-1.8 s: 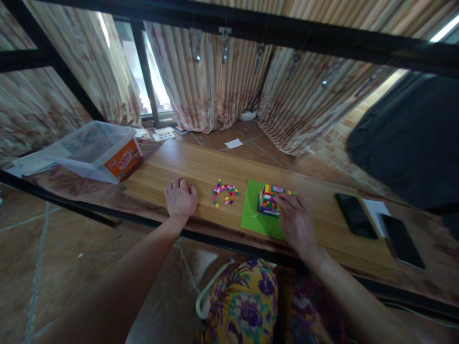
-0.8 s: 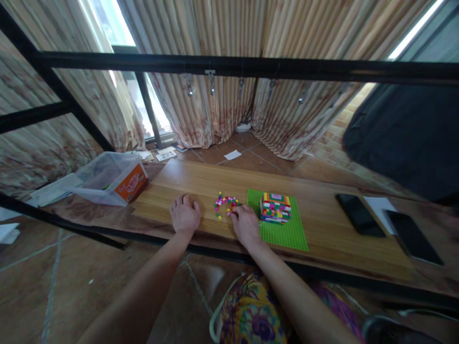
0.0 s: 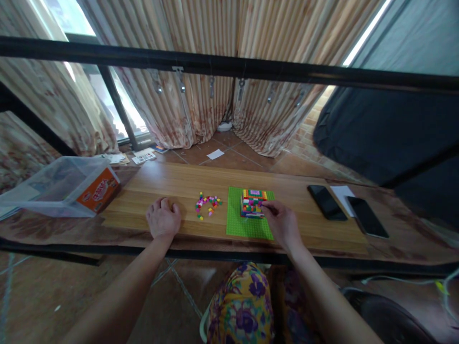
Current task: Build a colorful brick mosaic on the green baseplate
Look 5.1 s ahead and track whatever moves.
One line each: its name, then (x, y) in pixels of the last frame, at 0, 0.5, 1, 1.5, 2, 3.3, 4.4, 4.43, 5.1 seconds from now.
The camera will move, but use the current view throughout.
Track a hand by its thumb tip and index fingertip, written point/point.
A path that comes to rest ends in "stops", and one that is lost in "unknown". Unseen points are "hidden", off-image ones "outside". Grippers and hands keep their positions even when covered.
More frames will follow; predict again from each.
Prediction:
small toy brick: hidden hidden hidden hidden hidden (202, 199) (229, 218) (234, 218) (259, 204)
right hand: (262, 206)/(259, 206) (257, 203)/(252, 206) (263, 207)/(256, 205) (264, 210)/(254, 204) (263, 211)/(253, 205) (206, 197)/(200, 201) (232, 219)/(226, 217) (237, 220)/(232, 218) (259, 204)/(256, 208)

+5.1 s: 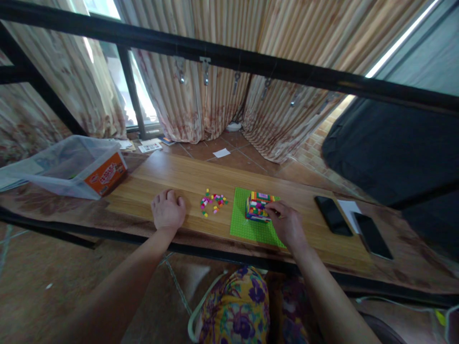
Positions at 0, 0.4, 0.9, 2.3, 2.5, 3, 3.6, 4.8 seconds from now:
right hand: (267, 208)/(263, 212) (267, 208)/(263, 209) (270, 204)/(269, 199) (262, 201)/(265, 200) (262, 202)/(265, 201) (238, 212)/(232, 210) (215, 212)/(214, 214) (220, 209)/(216, 213)

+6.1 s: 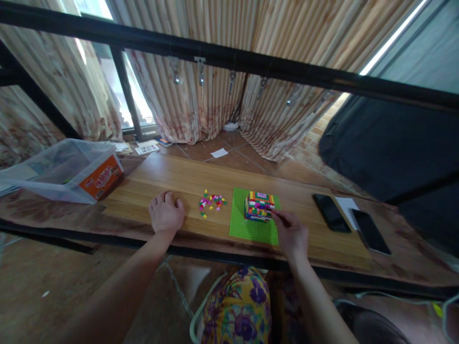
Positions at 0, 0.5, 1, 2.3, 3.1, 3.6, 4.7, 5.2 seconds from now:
small toy brick: hidden hidden hidden hidden hidden (219, 204) (238, 229) (274, 203)
right hand: (274, 214)/(270, 213) (269, 208)/(264, 210) (272, 205)/(273, 207) (269, 205)/(273, 205) (227, 208)/(218, 210) (219, 207)/(217, 208) (240, 231)/(232, 233) (277, 202)/(271, 206)

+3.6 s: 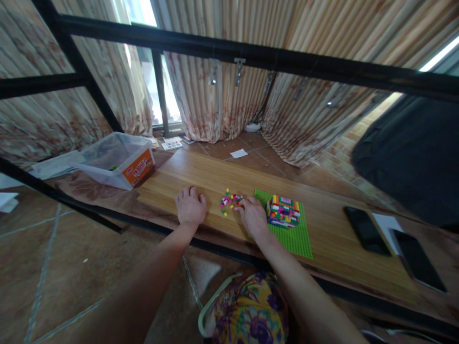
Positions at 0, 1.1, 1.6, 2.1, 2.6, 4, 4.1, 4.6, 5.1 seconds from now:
small toy brick: (239, 204) (259, 231) (300, 209) (297, 211) (294, 214) hidden hidden hidden hidden
left hand: (200, 196)/(197, 190) (200, 195)/(196, 189) (198, 193)/(193, 187) (196, 198)/(191, 191) (194, 204)/(190, 195) (221, 199)/(226, 201) (221, 199)/(226, 200) (220, 204)/(221, 207) (225, 200)/(226, 206)
right hand: (239, 207)/(237, 207) (261, 233)/(252, 234) (304, 209)/(296, 212) (300, 212)/(293, 212) (297, 215)/(289, 216) (302, 214)/(299, 215) stops

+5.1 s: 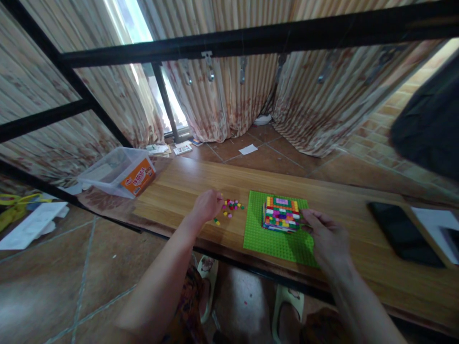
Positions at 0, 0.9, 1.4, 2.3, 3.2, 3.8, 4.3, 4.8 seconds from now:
small toy brick: (221, 200) (271, 208) (279, 208) (281, 207) hidden hidden hidden hidden
small toy brick: hidden hidden hidden hidden hidden hidden (229, 203) (272, 212)
left hand: (220, 202)/(221, 208) (270, 208)/(274, 213) (276, 214)/(284, 210) (276, 213)/(286, 207) (276, 215)/(282, 206) (222, 207)/(223, 208) (228, 203)/(231, 208) (272, 214)/(273, 216)

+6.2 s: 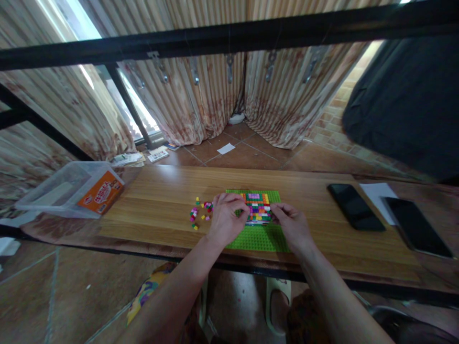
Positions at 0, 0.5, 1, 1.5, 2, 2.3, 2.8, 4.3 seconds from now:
small toy brick: hidden hidden hidden hidden hidden hidden (199, 203) (247, 200)
left hand: (247, 209)/(249, 215) (236, 204)/(240, 203) (191, 213)/(191, 215) (196, 210)/(199, 208) (189, 209)/(197, 206) (195, 212)/(199, 204) (200, 212)/(203, 205) (244, 210)/(251, 198)

